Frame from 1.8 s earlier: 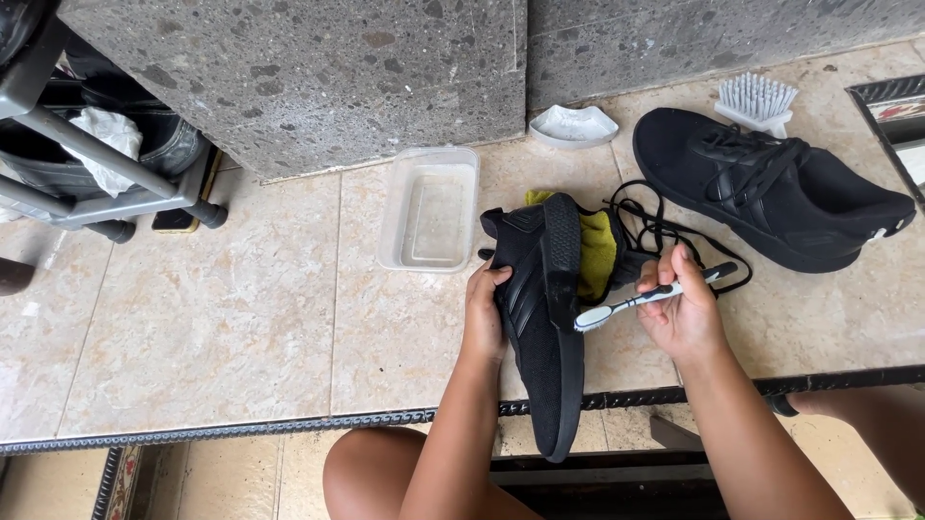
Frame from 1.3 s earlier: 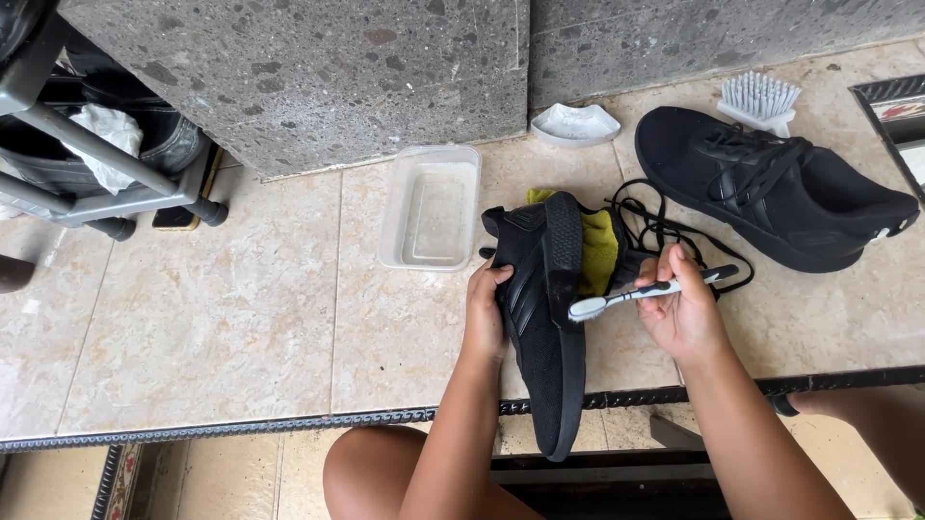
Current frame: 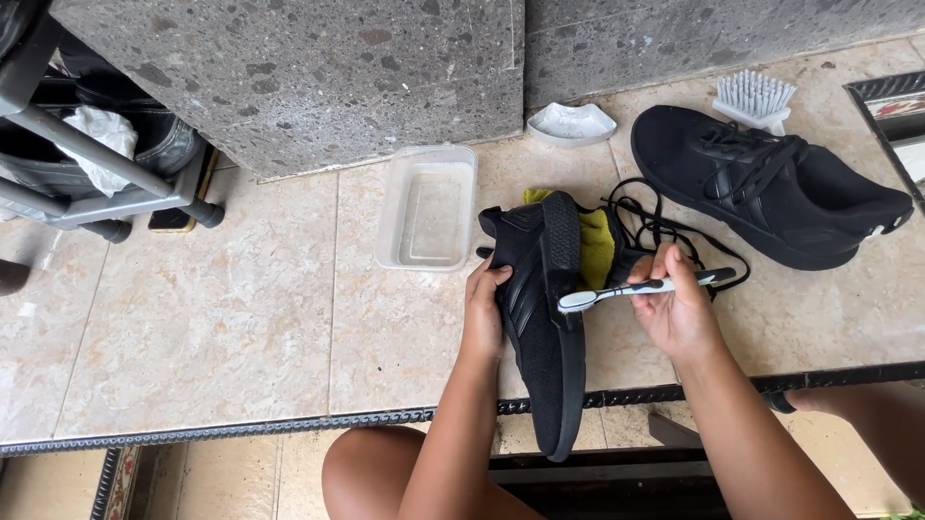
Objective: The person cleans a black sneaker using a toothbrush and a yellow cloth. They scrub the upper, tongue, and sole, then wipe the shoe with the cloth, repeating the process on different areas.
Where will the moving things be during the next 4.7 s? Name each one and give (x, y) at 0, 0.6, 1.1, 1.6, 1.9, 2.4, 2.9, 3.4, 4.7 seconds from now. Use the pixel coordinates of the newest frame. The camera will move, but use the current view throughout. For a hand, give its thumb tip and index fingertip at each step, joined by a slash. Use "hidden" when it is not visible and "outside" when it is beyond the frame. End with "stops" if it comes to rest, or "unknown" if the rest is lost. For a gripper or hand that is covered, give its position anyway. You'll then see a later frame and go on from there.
black sneaker without laces: (543, 319) (546, 321) (545, 320) (550, 322) (554, 323) (562, 321) (566, 322) (563, 321) (558, 321)
white and black toothbrush: (646, 287) (651, 295) (654, 294) (659, 288) (666, 292) (676, 292) (679, 291) (680, 293) (692, 311)
left hand: (515, 265)/(512, 245) (517, 266)/(516, 245) (517, 267)/(519, 241) (524, 271)/(526, 239) (527, 270)/(534, 243) (526, 267)/(537, 256) stops
right hand: (677, 249)/(662, 279) (672, 255)/(666, 279) (673, 254)/(669, 278) (679, 252)/(673, 274) (693, 250)/(680, 279) (701, 245)/(691, 274) (699, 245)/(687, 277) (704, 247)/(687, 281) (703, 266)/(698, 297)

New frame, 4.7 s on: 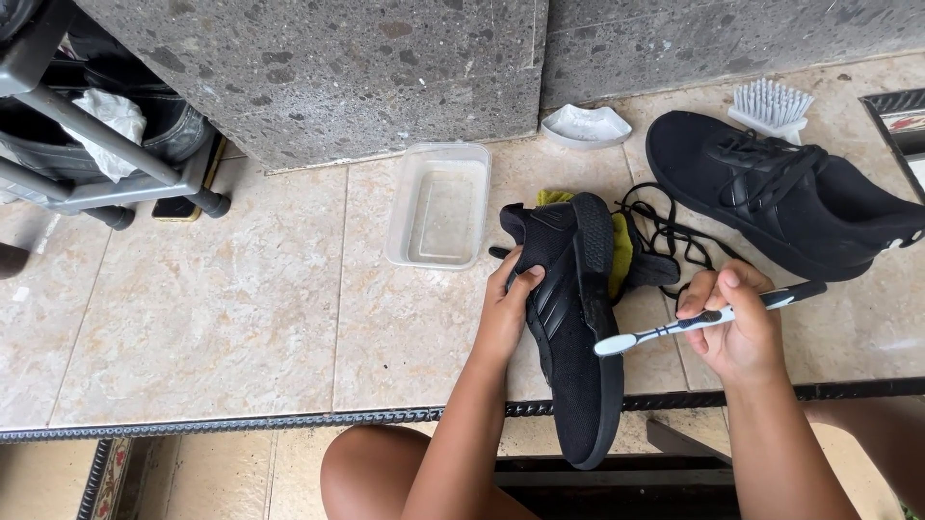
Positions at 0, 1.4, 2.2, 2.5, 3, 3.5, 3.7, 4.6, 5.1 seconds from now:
white and black toothbrush: (711, 318) (716, 322) (723, 308) (725, 307) (724, 305) (724, 303) (724, 293) (487, 195) (486, 178)
right hand: (723, 273)/(717, 304) (725, 281)/(721, 313) (729, 269)/(734, 305) (730, 272)/(731, 304) (729, 270)/(733, 300) (730, 268)/(735, 285) (750, 247)/(746, 273) (480, 200)/(478, 194) (485, 175)/(487, 164)

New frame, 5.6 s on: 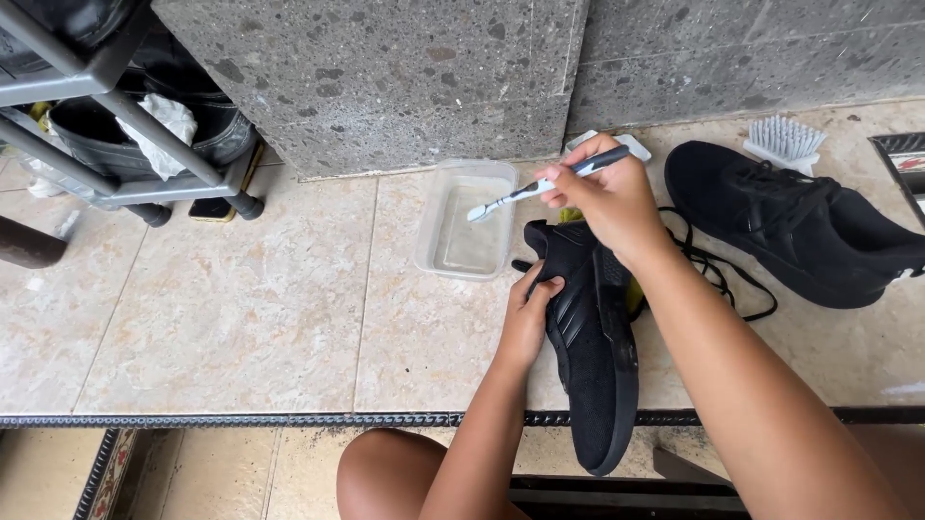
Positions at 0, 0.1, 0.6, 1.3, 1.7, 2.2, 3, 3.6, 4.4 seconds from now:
white and black toothbrush: (548, 183) (562, 169) (710, 286) (683, 313) (680, 311) (680, 311) (697, 308) (702, 323) (696, 310)
right hand: (558, 157)/(575, 155) (581, 152)/(598, 149) (739, 255)/(740, 238) (699, 291)/(711, 272) (694, 290)/(708, 272) (691, 291)/(707, 274) (707, 293)/(730, 275) (713, 304)/(743, 284) (709, 292)/(739, 279)

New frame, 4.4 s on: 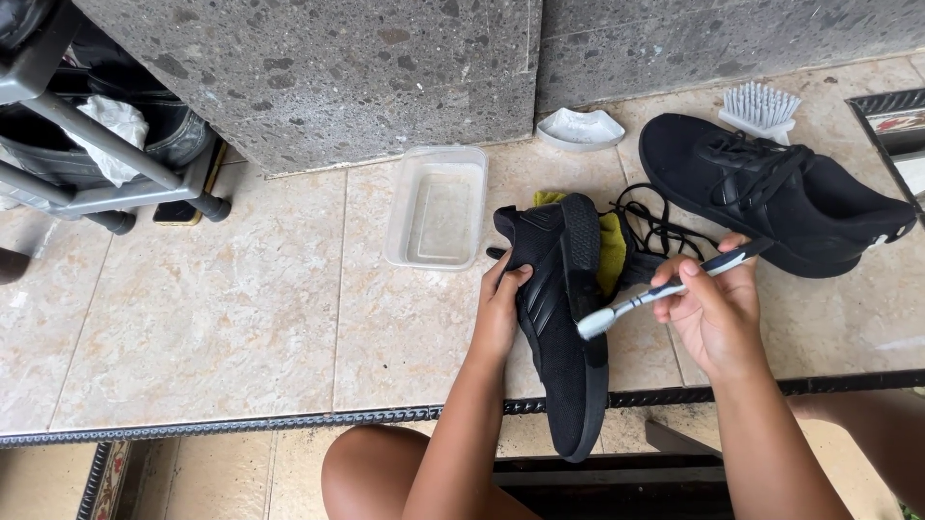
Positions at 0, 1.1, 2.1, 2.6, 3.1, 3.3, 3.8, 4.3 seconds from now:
white and black toothbrush: (675, 286) (669, 271) (669, 268) (678, 265) (675, 275) (675, 273) (675, 285) (675, 293)
right hand: (687, 268)/(717, 253) (698, 249)/(717, 246) (704, 251)/(721, 247) (710, 248)/(725, 247) (713, 249)/(721, 252) (710, 250)/(718, 253) (708, 253)/(715, 255) (699, 261)/(706, 258)

